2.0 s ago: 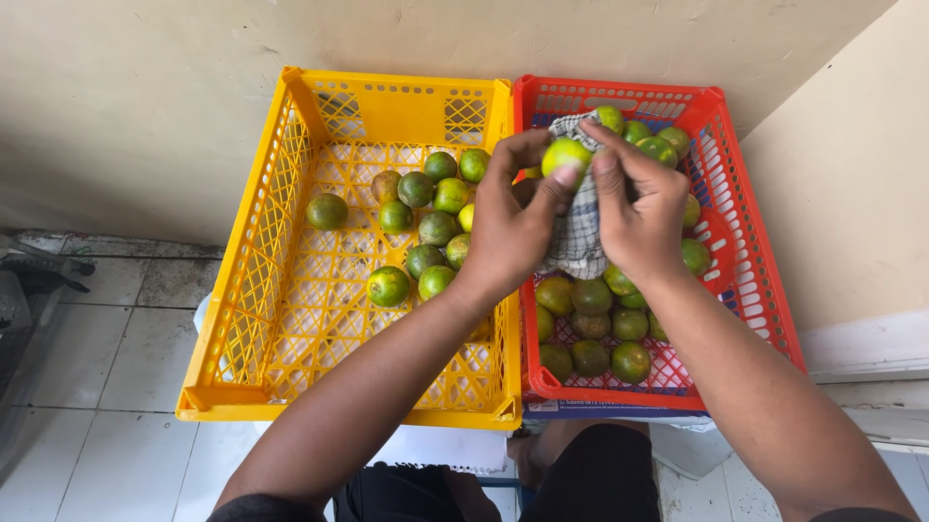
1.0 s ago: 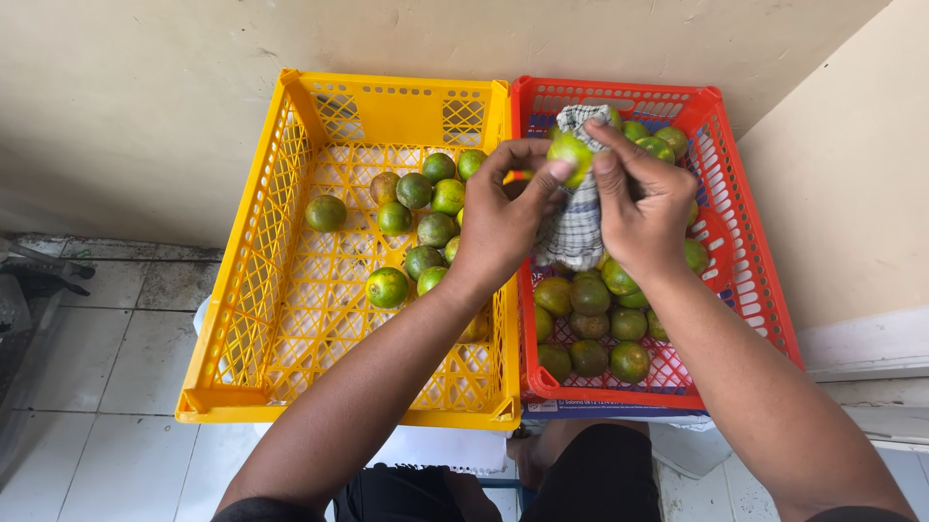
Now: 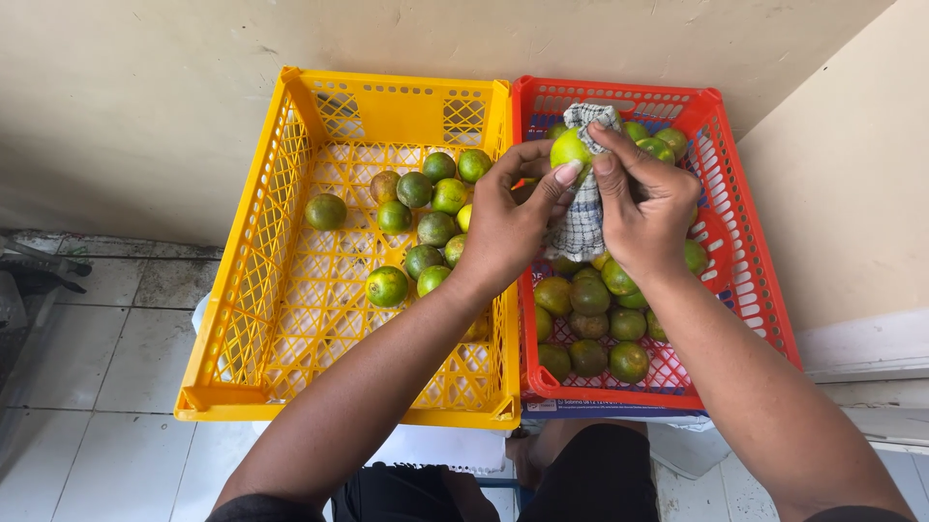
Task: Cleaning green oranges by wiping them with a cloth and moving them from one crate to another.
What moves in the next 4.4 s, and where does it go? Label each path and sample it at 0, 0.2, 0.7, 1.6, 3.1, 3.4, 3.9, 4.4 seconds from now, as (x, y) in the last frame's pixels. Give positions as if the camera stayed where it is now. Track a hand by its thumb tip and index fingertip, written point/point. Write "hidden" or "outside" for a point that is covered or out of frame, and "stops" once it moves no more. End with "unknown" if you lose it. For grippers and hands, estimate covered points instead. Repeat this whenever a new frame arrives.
checkered cloth: (582, 191) (586, 197) (582, 207) (589, 187) (577, 193) (580, 212) stops
left hand: (569, 171)/(559, 144) (581, 181)/(571, 129) (579, 177)/(568, 147) (569, 173)/(565, 151) (556, 159)/(556, 131) (578, 175)/(578, 125) (567, 170)/(572, 122) (575, 174)/(578, 136)
right hand: (603, 154)/(593, 129) (616, 149)/(596, 127) (605, 154)/(580, 136) (610, 156)/(598, 130) (575, 172)/(581, 126) (612, 153)/(590, 123) stops

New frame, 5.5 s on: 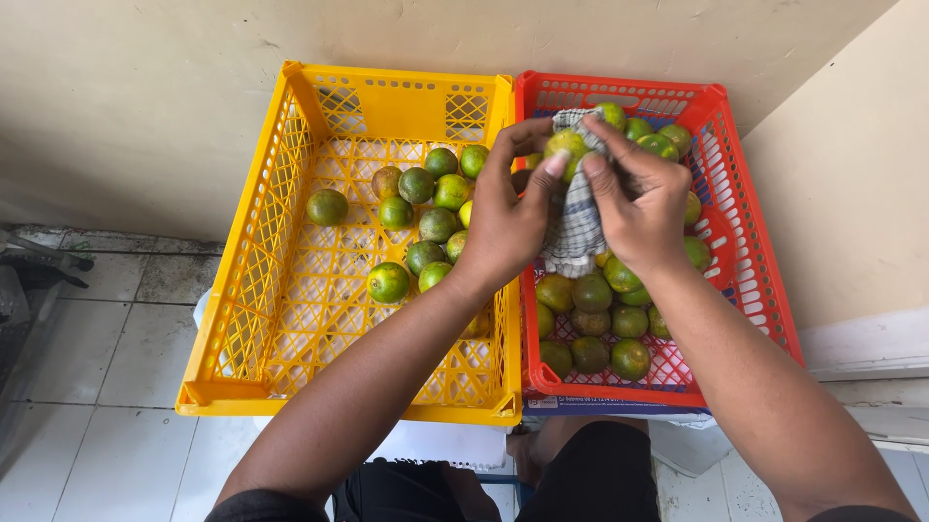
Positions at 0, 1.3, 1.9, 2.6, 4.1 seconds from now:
left hand: (555, 158)/(545, 118) (548, 157)/(559, 128) (534, 149)/(546, 141) (561, 154)/(555, 122) (526, 149)/(545, 136)
right hand: (591, 159)/(584, 122) (603, 147)/(588, 130) (564, 171)/(556, 153) (584, 169)/(577, 135) (553, 181)/(566, 121)

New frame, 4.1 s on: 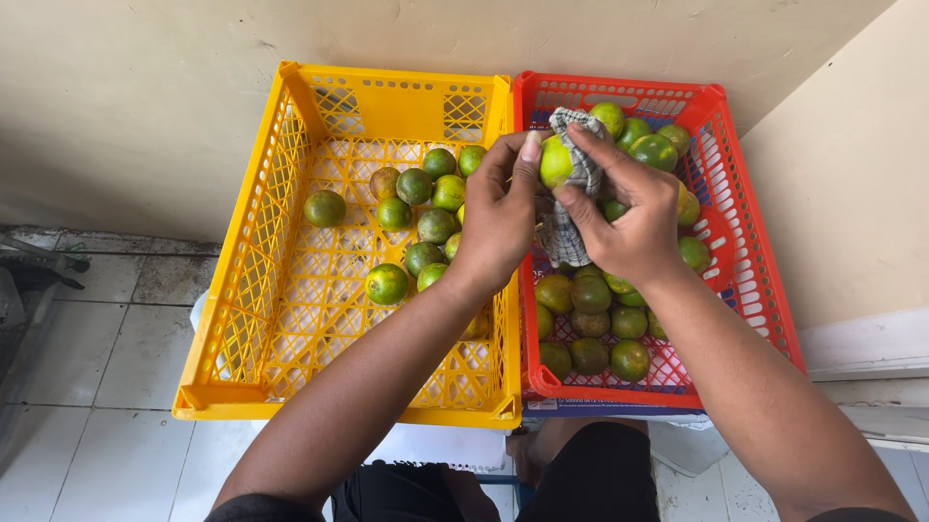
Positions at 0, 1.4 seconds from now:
checkered cloth: (570, 186) (583, 208)
right hand: (553, 181)/(566, 120) (600, 153)/(588, 137)

